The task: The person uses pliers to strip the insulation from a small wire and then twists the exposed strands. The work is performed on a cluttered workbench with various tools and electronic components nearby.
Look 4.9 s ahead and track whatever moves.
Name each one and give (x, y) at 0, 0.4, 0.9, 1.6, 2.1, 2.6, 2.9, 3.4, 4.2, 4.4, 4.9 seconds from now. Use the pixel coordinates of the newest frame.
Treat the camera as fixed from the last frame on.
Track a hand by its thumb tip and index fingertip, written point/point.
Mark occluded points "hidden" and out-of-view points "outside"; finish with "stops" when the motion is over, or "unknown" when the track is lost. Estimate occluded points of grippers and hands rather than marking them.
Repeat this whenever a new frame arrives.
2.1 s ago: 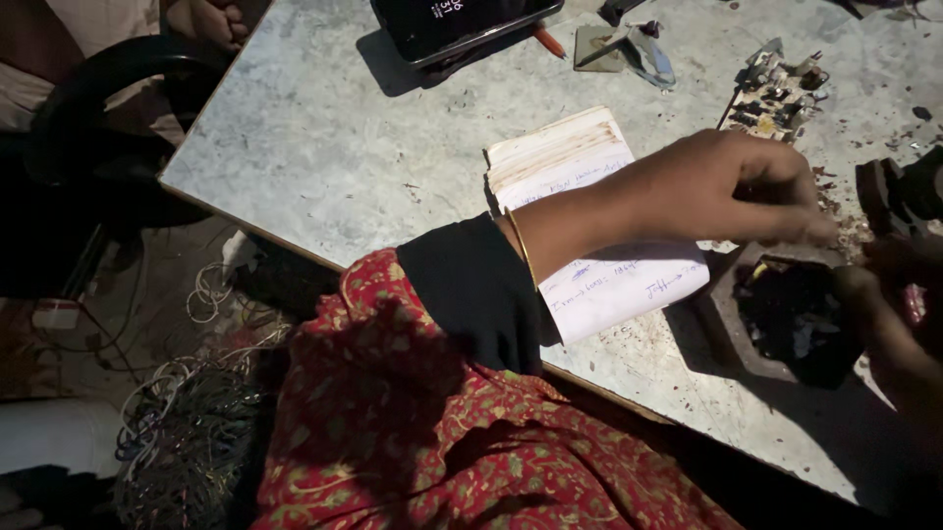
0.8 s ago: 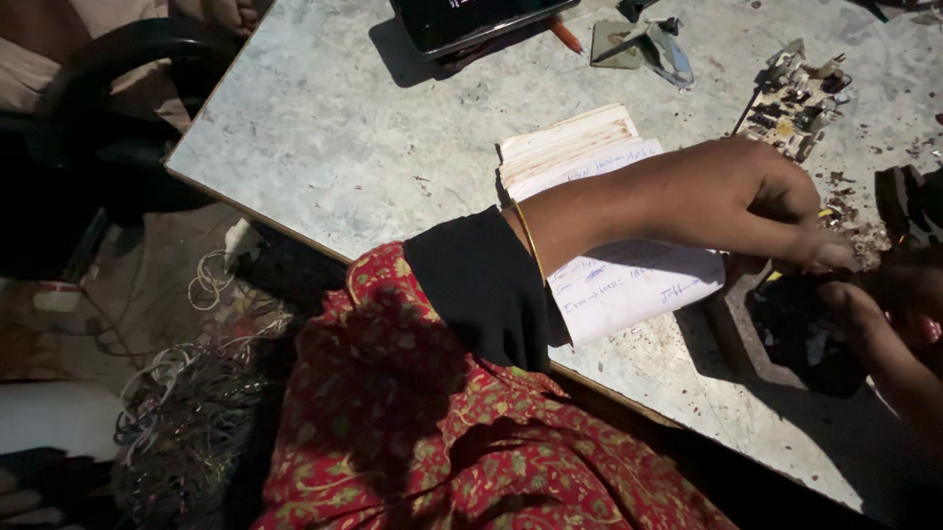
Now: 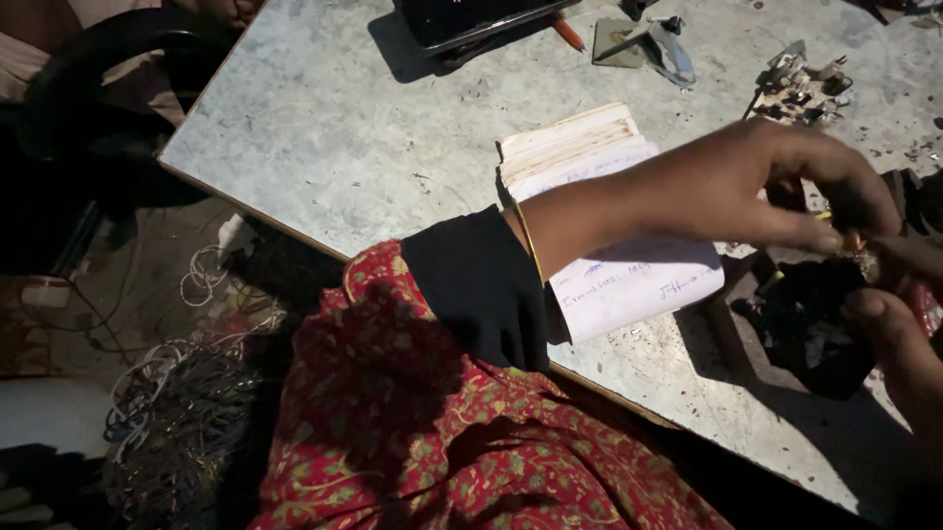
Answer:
small copper wire coil: (853, 241) (852, 264) (848, 273) (852, 241) (862, 208) (858, 202) (856, 228) (847, 267) (860, 252) (858, 234) (848, 281)
left hand: (837, 254)/(882, 229) (827, 274)/(875, 248) (824, 286)/(863, 259) (832, 250)/(831, 227) (846, 222)/(849, 195) (848, 220)/(856, 185) (864, 211)/(813, 237) (839, 285)/(850, 257) (873, 245)/(852, 244) (866, 220)/(847, 219) (829, 287)/(857, 262)
right hand: (863, 297)/(868, 262) (850, 297)/(849, 277) (859, 301)/(858, 277) (872, 305)/(861, 284) (871, 303)/(862, 279) (845, 327)/(841, 288) (874, 307)/(876, 252) (865, 305)/(891, 249) (863, 321)/(882, 276) (870, 312)/(898, 278) outside

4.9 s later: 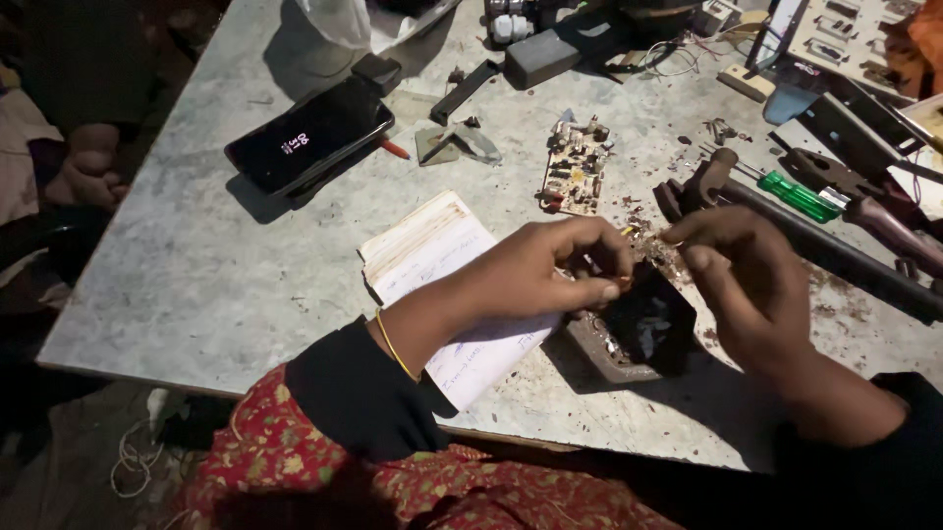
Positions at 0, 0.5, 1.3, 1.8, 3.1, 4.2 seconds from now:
left hand: (613, 290)/(624, 265) (616, 267)/(622, 253) (625, 289)/(623, 265) (619, 282)/(622, 263) (611, 299)/(614, 281) (619, 300)/(618, 278)
right hand: (695, 256)/(695, 248) (646, 296)/(649, 270) (638, 308)/(636, 264) (651, 299)/(649, 261) (663, 272)/(676, 255) (659, 295)/(658, 267)

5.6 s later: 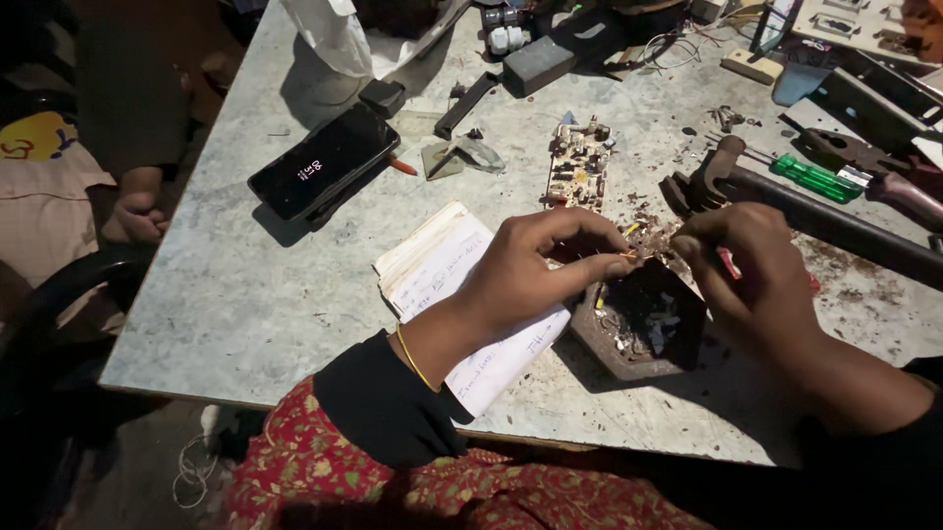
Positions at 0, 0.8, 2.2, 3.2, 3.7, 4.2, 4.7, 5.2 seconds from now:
small copper wire coil: (629, 255) (621, 241) (618, 244) (621, 269) (608, 247) (632, 273) (622, 249) (621, 244)
left hand: (622, 271)/(621, 250) (610, 255)/(610, 232) (609, 261)/(606, 237) (627, 284)/(630, 260) (596, 240)/(606, 249) (624, 278)/(634, 256) (608, 251)/(611, 254) (604, 246)/(614, 224)
right hand: (680, 249)/(690, 237) (662, 259)/(676, 211) (672, 257)/(686, 213) (650, 284)/(656, 257) (644, 295)/(649, 270) (642, 293)/(647, 261) (671, 282)/(682, 246) (681, 276)/(690, 239)

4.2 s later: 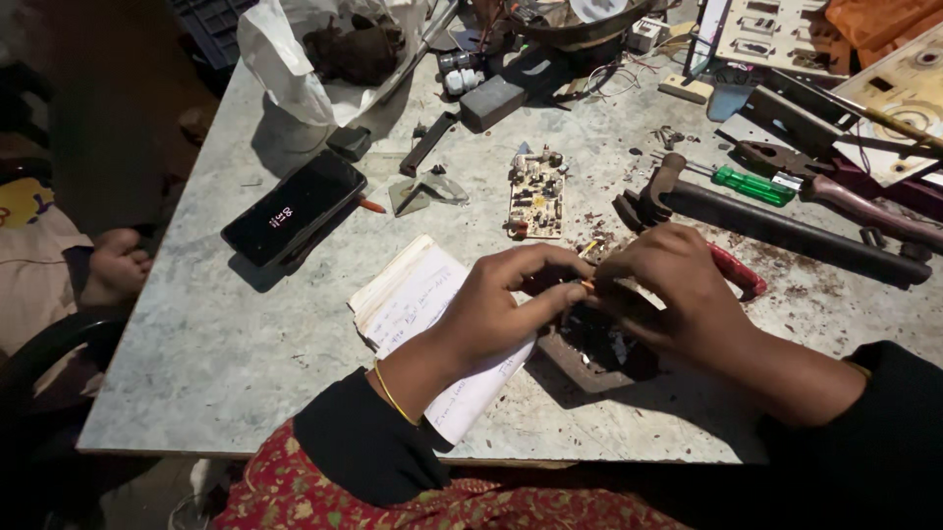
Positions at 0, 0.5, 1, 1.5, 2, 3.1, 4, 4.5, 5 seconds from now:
small copper wire coil: (588, 287) (575, 266) (575, 261) (583, 272) (577, 268) (580, 277) (558, 278) (567, 264) (565, 266)
left hand: (579, 293)/(586, 271) (562, 268)/(567, 271) (559, 264)/(567, 242) (569, 284)/(579, 264) (563, 275)/(567, 256) (570, 279)/(565, 265) (554, 256)/(547, 286) (569, 289)/(567, 250) (553, 276)/(555, 249)
right hand: (602, 306)/(602, 274) (628, 293)/(632, 258) (636, 287)/(638, 251) (608, 294)/(602, 255) (612, 315)/(604, 278) (612, 297)/(604, 268) (619, 300)/(584, 267) (625, 303)/(581, 249) (623, 307)/(579, 259)

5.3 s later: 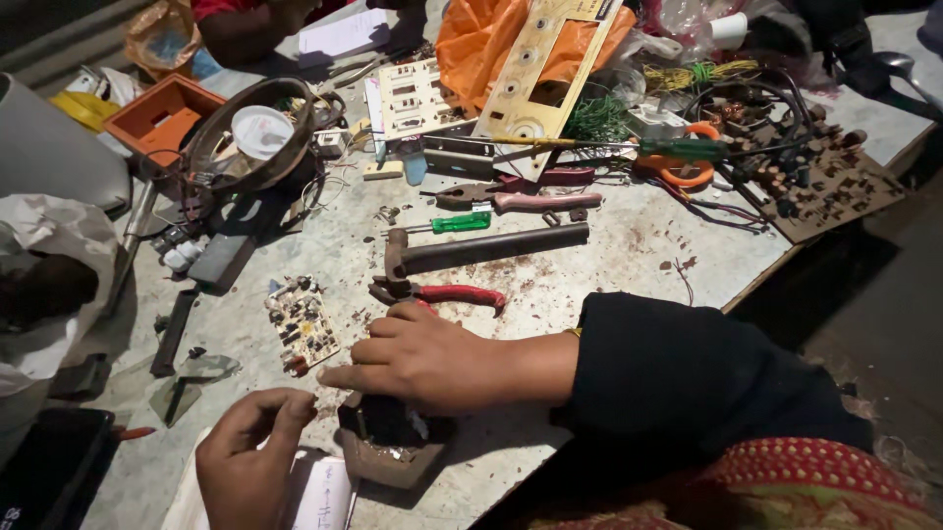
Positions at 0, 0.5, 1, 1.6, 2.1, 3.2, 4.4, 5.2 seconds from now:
small copper wire coil: (314, 402) (276, 381) (342, 399) (339, 411) (337, 413) (319, 412) (341, 410) (327, 401)
left hand: (302, 402)/(302, 395) (257, 386)/(268, 372) (334, 413)/(330, 388) (326, 433)/(332, 406) (334, 432)/(327, 409) (331, 423)/(319, 411) (345, 432)/(329, 415) (316, 421)/(317, 396)
right hand: (384, 388)/(321, 374) (394, 392)/(346, 391) (373, 402)/(354, 385) (366, 403)/(346, 391) (379, 422)/(346, 408) (374, 418)/(349, 398) (382, 419)/(363, 390) (363, 414)/(328, 383)

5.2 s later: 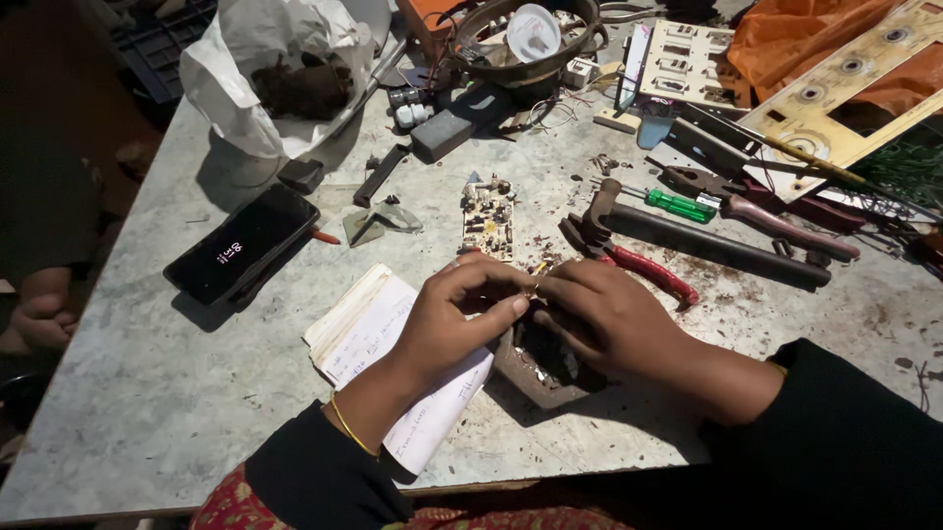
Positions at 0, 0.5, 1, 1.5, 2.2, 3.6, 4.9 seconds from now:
small copper wire coil: (530, 296) (521, 284) (511, 276) (507, 271) (515, 276) (517, 279) (507, 266)
left hand: (521, 307)/(528, 287) (520, 303)/(518, 273) (506, 286)/(511, 262) (502, 281)/(513, 254) (500, 275)/(520, 259) (518, 295)/(520, 261) (505, 277)/(510, 258)
right hand: (548, 324)/(537, 282) (563, 320)/(538, 266) (573, 314)/(548, 272) (548, 328)/(558, 312) (553, 307)/(537, 266) (559, 306)/(544, 258) (557, 298)/(549, 257)

